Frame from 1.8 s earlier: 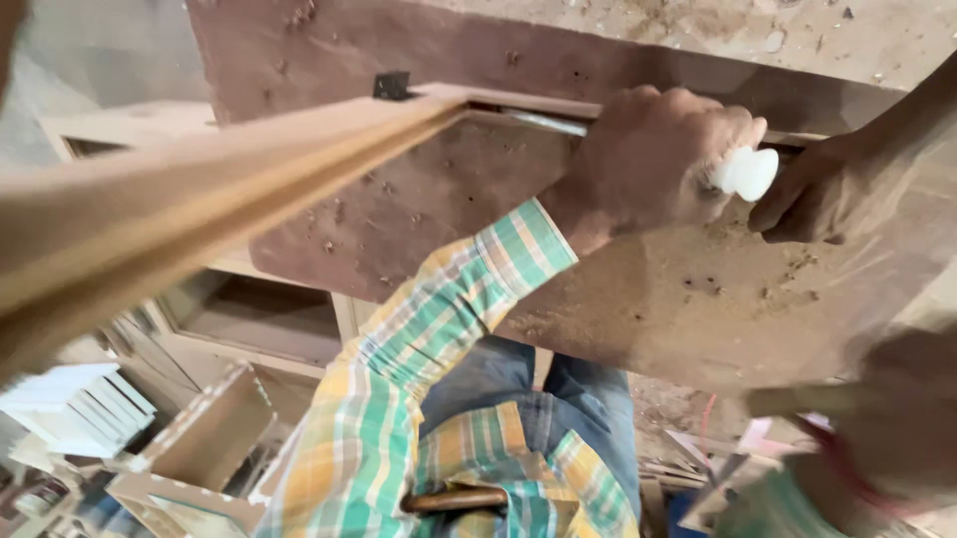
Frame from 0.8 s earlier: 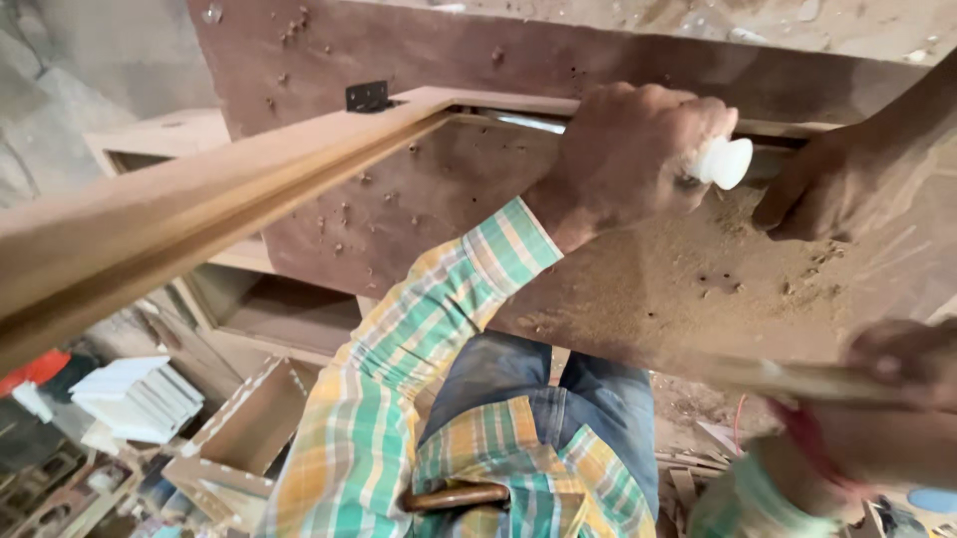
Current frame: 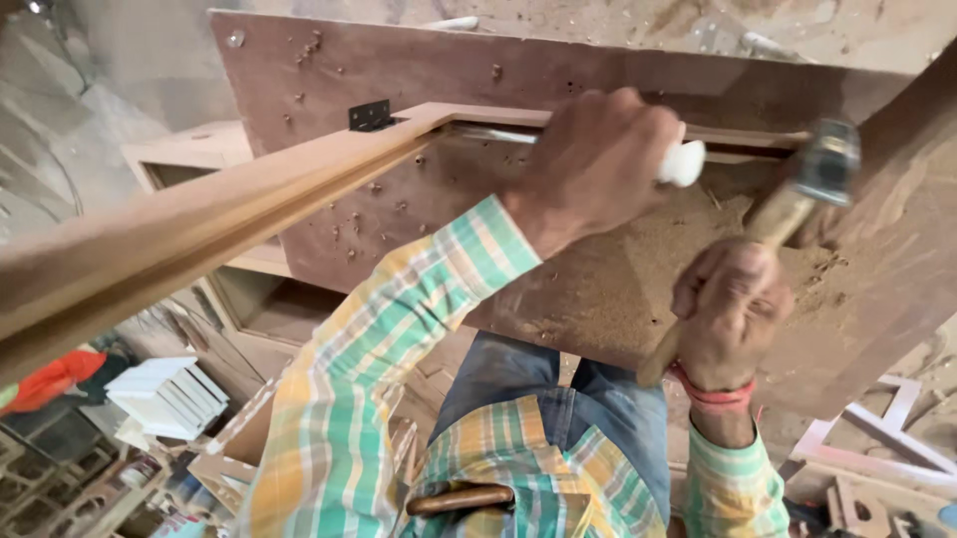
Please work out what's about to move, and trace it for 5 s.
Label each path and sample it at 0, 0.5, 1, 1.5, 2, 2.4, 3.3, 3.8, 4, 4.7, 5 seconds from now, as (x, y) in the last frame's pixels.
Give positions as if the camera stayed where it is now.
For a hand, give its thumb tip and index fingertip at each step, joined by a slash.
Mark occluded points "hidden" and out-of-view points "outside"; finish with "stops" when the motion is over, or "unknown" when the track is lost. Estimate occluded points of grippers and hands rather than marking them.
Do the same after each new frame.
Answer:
chisel with white-capped handle: (538, 140) (584, 181) (571, 159) (555, 148) (572, 144) (565, 143) (570, 142) (543, 151) (552, 149) (563, 161) (585, 162)
wooden-handled hammer: (763, 239) (760, 322) (799, 341) (719, 292) (830, 303) (740, 247) (759, 255) (686, 262) (824, 349) (785, 312) (833, 343)
left hand: (690, 172)/(662, 154) (758, 256)/(712, 233) (719, 269)/(732, 194) (692, 232)/(703, 194) (711, 207)/(712, 174) (712, 205)/(701, 167) (700, 182)/(693, 153) (685, 221)/(684, 174) (686, 202)/(682, 166) (735, 208)/(713, 165) (757, 231)/(761, 161)
right hand: (756, 282)/(709, 290) (742, 336)/(722, 323) (810, 377)/(757, 350) (723, 294)/(695, 296) (812, 333)/(760, 323) (729, 277)/(698, 288) (726, 297)/(692, 307) (687, 261)/(656, 276) (878, 369)/(767, 344) (777, 353)/(738, 321) (821, 360)/(781, 349)

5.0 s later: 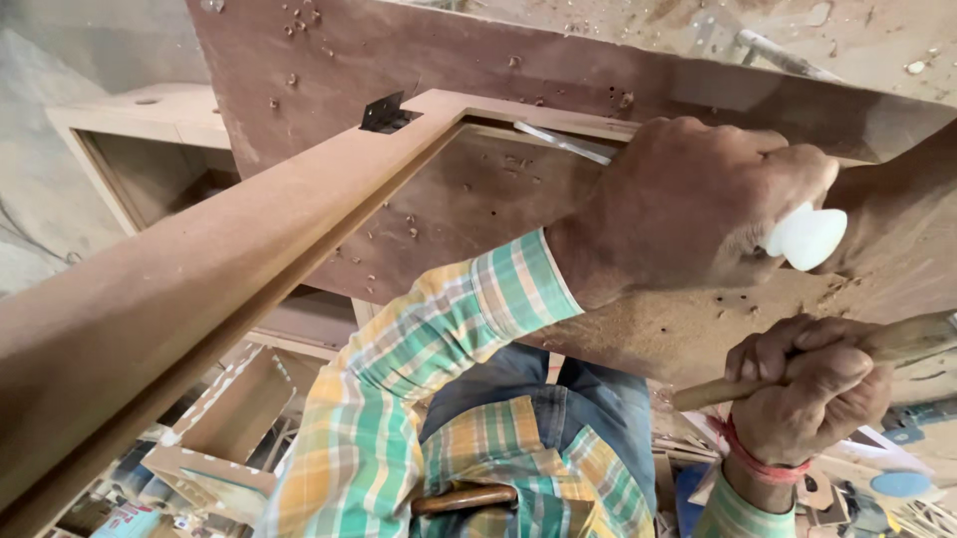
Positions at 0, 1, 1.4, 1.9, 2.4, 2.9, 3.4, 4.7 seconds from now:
chisel with white-capped handle: (610, 161) (599, 148) (588, 142) (576, 143) (568, 137) (553, 138) (546, 143) (554, 181)
wooden-handled hammer: (860, 351) (899, 416) (889, 359) (885, 399) (726, 265) (741, 235) (819, 331) (697, 314)
left hand: (798, 241)/(810, 168) (776, 212)/(780, 167) (745, 197)/(747, 157) (728, 199)/(738, 158) (717, 194)/(708, 157) (692, 175)/(689, 154) (688, 195)/(682, 158) (709, 280)/(689, 245)
right hand: (853, 371)/(801, 354) (950, 399)/(899, 346) (877, 358)/(843, 314) (933, 409)/(881, 344) (737, 302)/(716, 260) (716, 279)/(698, 247) (727, 270)/(750, 264) (685, 313)/(683, 283)

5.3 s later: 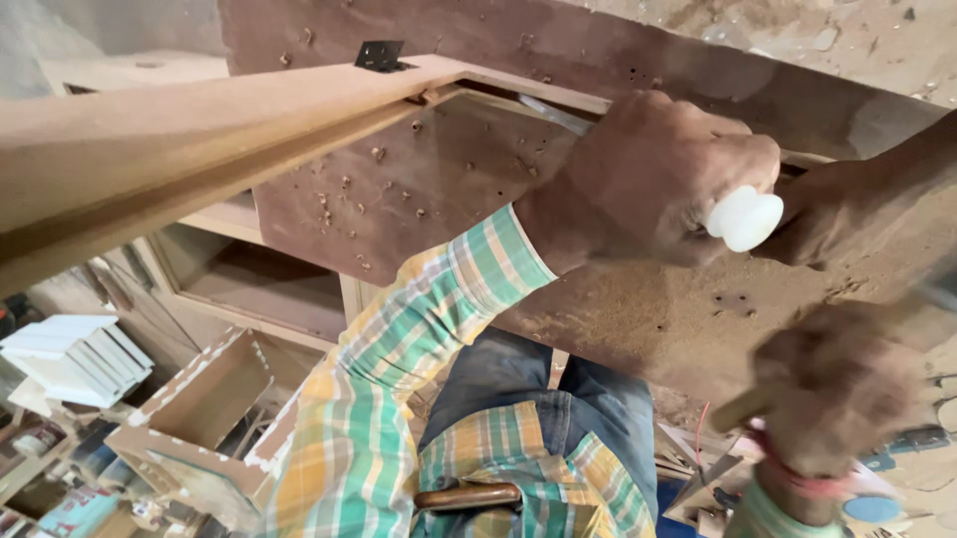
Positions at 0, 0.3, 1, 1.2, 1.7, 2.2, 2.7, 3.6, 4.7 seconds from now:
chisel with white-capped handle: (589, 130) (581, 124) (596, 127) (596, 123) (591, 129) (570, 117) (625, 160) (614, 126) (589, 124)
wooden-handled hammer: (852, 351) (829, 399) (914, 380) (829, 374) (762, 250) (773, 255) (816, 326) (824, 263) (923, 410)
left hand: (736, 229)/(744, 185) (736, 215)/(739, 173) (744, 205)/(759, 157) (735, 198)/(741, 158) (732, 208)/(713, 166) (705, 164)/(690, 144) (807, 252)/(770, 213) (810, 210)/(790, 154) (738, 198)/(746, 156)
right hand: (853, 388)/(799, 375) (819, 377)/(758, 365) (890, 370)/(823, 348) (843, 366)/(775, 347) (736, 280)/(698, 276) (762, 291)/(707, 294) (853, 355)/(775, 335) (815, 296)/(803, 280) (934, 367)/(871, 320)

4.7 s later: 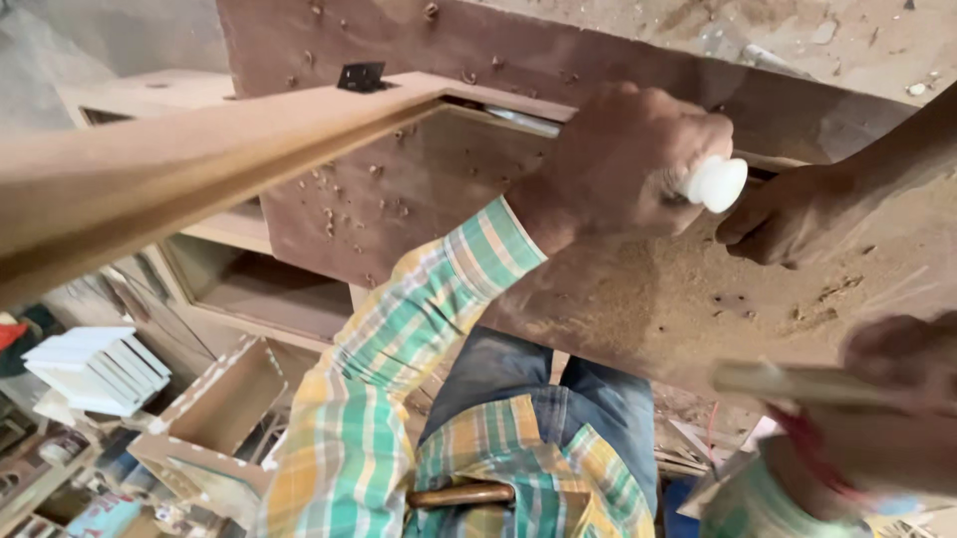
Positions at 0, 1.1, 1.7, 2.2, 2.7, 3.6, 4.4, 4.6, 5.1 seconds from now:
chisel with white-capped handle: (559, 131) (531, 131) (629, 157) (604, 174) (566, 145) (596, 157) (583, 153) (587, 151) (564, 147)
wooden-handled hammer: (882, 392) (822, 313) (838, 340) (826, 343) (848, 412) (831, 399) (897, 444) (784, 355) (697, 277)
left hand: (702, 196)/(706, 156) (662, 187)/(652, 151) (775, 247)/(727, 244) (746, 286)/(731, 238) (710, 218)/(710, 182) (734, 236)/(724, 207) (715, 222)/(714, 203) (716, 220)/(713, 196) (687, 222)/(695, 192)
right hand: (890, 351)/(834, 307) (802, 310)/(755, 271) (865, 372)/(783, 344) (848, 368)/(772, 348) (889, 456)/(815, 405) (814, 367)/(763, 363) (934, 419)/(872, 414) (760, 344)/(726, 344) (715, 308)/(692, 311)

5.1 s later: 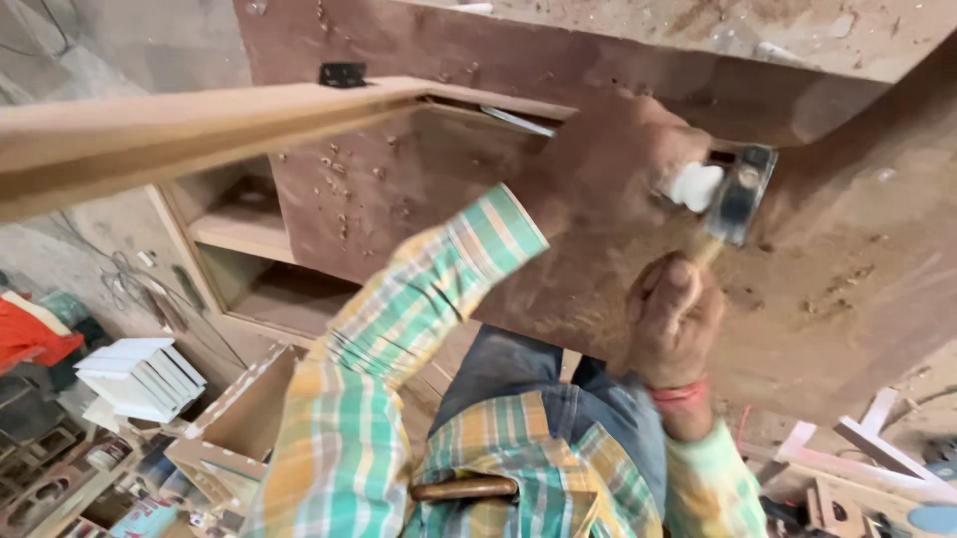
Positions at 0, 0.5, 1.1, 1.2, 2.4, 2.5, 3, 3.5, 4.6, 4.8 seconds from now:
chisel with white-capped handle: (553, 134) (547, 134) (547, 132) (553, 134) (551, 145) (542, 144) (535, 129) (602, 146) (590, 157) (590, 156)
wooden-handled hammer: (697, 262) (705, 241) (831, 337) (842, 374) (694, 259) (693, 253) (708, 260) (724, 306) (730, 295) (870, 405)
left hand: (678, 202)/(683, 171) (683, 199)/(668, 168) (679, 205)/(684, 169) (679, 200)/(673, 169) (672, 210)/(663, 179) (683, 223)/(654, 185) (651, 169)/(649, 155) (772, 228)/(725, 213) (718, 240)/(712, 208) (710, 233)/(711, 205)
right hand: (716, 291)/(694, 296) (705, 286)/(684, 289) (818, 322)/(767, 318) (811, 327)/(758, 325) (698, 286)/(657, 297) (692, 279)/(654, 299) (699, 278)/(654, 289) (711, 321)/(676, 323) (768, 336)/(749, 334) (853, 389)/(816, 376)

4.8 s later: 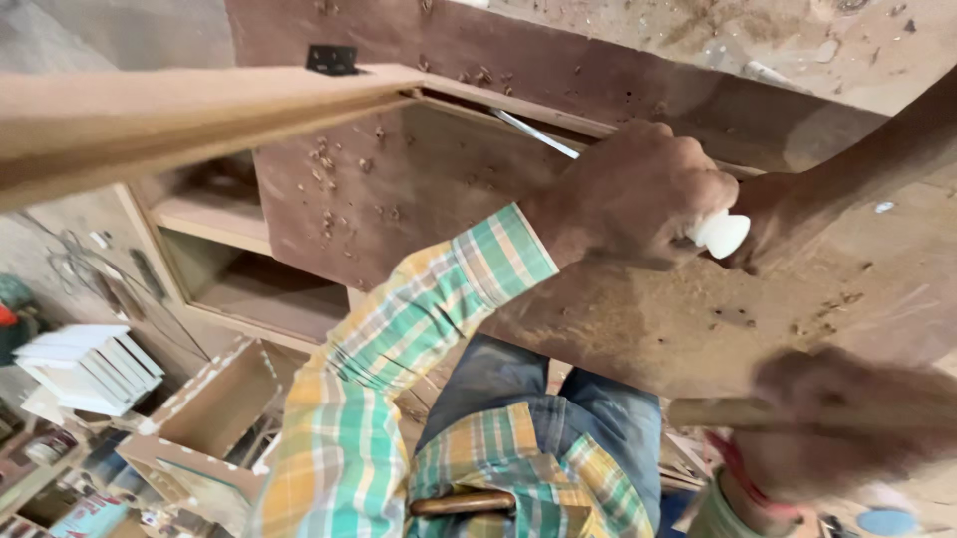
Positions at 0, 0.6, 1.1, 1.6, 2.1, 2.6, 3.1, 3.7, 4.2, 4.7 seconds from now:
chisel with white-capped handle: (577, 155) (563, 147) (559, 149) (534, 137) (520, 138) (517, 129) (578, 164) (588, 151) (582, 152) (573, 147)
wooden-handled hammer: (837, 415) (686, 281) (724, 271) (789, 325) (795, 370) (678, 277) (763, 337) (896, 444) (838, 399) (712, 309)
left hand: (692, 240)/(695, 212) (688, 233)/(683, 201) (691, 212)/(678, 196) (662, 222)/(665, 180) (636, 218)/(634, 188) (630, 185)/(613, 183) (762, 274)/(726, 225) (770, 233)/(750, 175) (728, 224)/(728, 181) (716, 230)/(715, 186)
right hand: (822, 399)/(787, 385) (697, 312)/(677, 314) (719, 309)/(696, 307) (746, 323)/(717, 311) (739, 358)/(688, 321) (689, 308)/(650, 308) (743, 363)/(728, 340) (936, 443)/(861, 386) (851, 394)/(807, 367) (756, 329)/(741, 306)

